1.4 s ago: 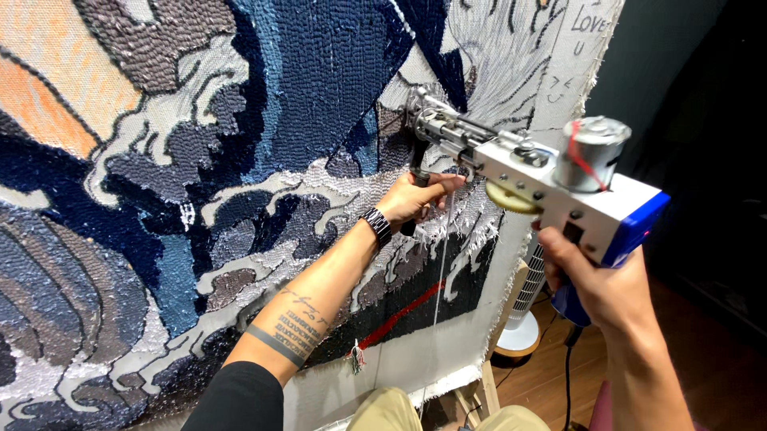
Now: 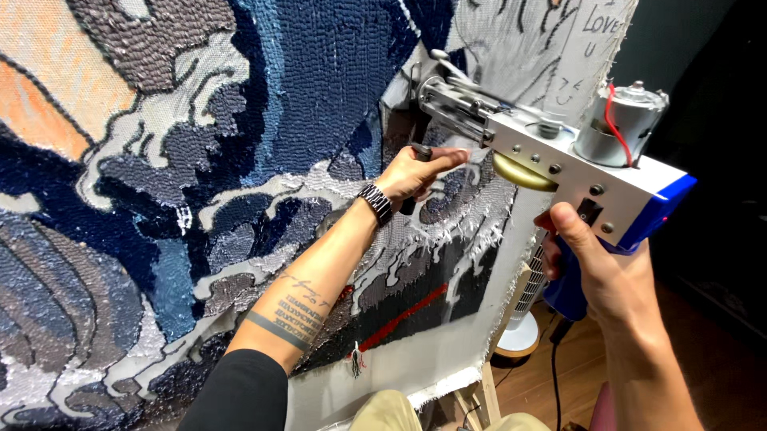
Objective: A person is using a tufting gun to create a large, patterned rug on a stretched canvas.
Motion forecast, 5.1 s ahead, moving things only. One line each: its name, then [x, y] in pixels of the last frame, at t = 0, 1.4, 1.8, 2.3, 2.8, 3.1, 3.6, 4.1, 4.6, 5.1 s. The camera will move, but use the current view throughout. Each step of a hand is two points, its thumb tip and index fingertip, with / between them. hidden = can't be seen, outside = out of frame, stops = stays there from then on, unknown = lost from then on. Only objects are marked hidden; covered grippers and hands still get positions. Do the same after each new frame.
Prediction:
silver and blue tufting gun: [566, 171] [665, 199] [623, 193] [609, 184] [580, 190] [553, 181] [555, 180] [563, 160] [585, 171] [660, 188]
left hand: [461, 157]/[469, 156] [506, 202]/[510, 200] [494, 208]/[502, 203] [487, 205]/[495, 197] [478, 198]/[483, 189] [459, 188]/[466, 177] [460, 179]/[467, 170] [462, 161]/[469, 152] [473, 168]/[481, 168] [507, 192]/[510, 189]
right hand: [558, 206]/[560, 214] [702, 253]/[670, 235] [655, 240]/[648, 223] [635, 225]/[627, 214] [595, 234]/[572, 228] [557, 222]/[560, 234] [558, 220]/[563, 227] [567, 197]/[565, 200] [600, 212]/[589, 207] [691, 245]/[653, 208]

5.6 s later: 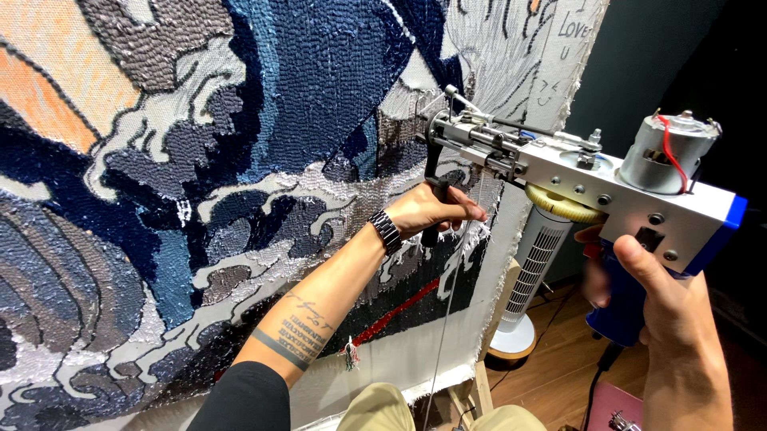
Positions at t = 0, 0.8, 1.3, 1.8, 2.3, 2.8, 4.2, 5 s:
silver and blue tufting gun: [602, 194] [561, 182] [536, 178] [536, 183] [540, 180] [553, 165] [609, 206] [573, 185]
left hand: [475, 215]/[476, 213] [459, 203]/[465, 202] [455, 188]/[465, 181] [448, 182]/[457, 178] [452, 179]/[459, 174] [454, 164]/[465, 155] [485, 207]/[491, 204] [470, 204]/[478, 197]
right hand: [622, 240]/[612, 219] [570, 222]/[574, 213] [535, 218]/[539, 219] [528, 223]/[536, 227] [537, 216]/[543, 224] [549, 203]/[555, 210] [627, 253]/[615, 236] [580, 227]/[579, 222]

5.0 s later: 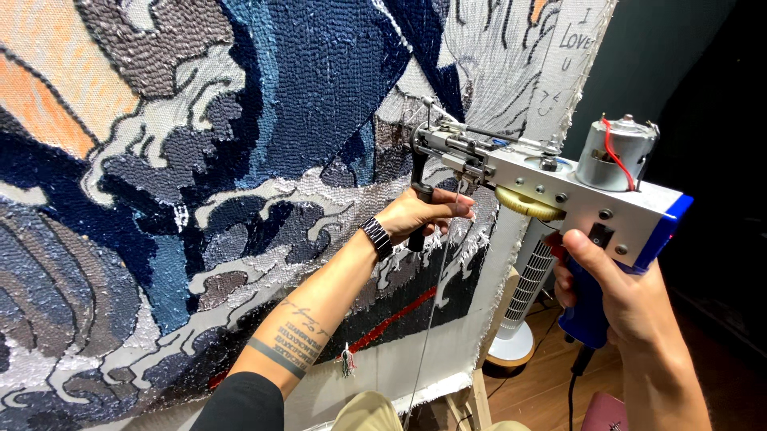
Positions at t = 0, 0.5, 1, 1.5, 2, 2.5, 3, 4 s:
silver and blue tufting gun: [562, 194] [527, 190] [527, 188] [538, 171] [569, 188] [615, 208] [593, 205] [530, 187]
left hand: [462, 211]/[471, 205] [447, 191]/[458, 185] [443, 186]/[457, 172] [450, 167]/[461, 156] [458, 183]/[468, 181] [478, 204]/[480, 203] [468, 217]/[473, 218] [447, 191]/[458, 187]
right hand: [567, 236]/[567, 231] [520, 232]/[525, 242] [519, 227]/[522, 237] [529, 206]/[530, 221] [578, 231]/[570, 224] [636, 257]/[601, 231] [611, 247]/[590, 238] [526, 226]/[531, 235]

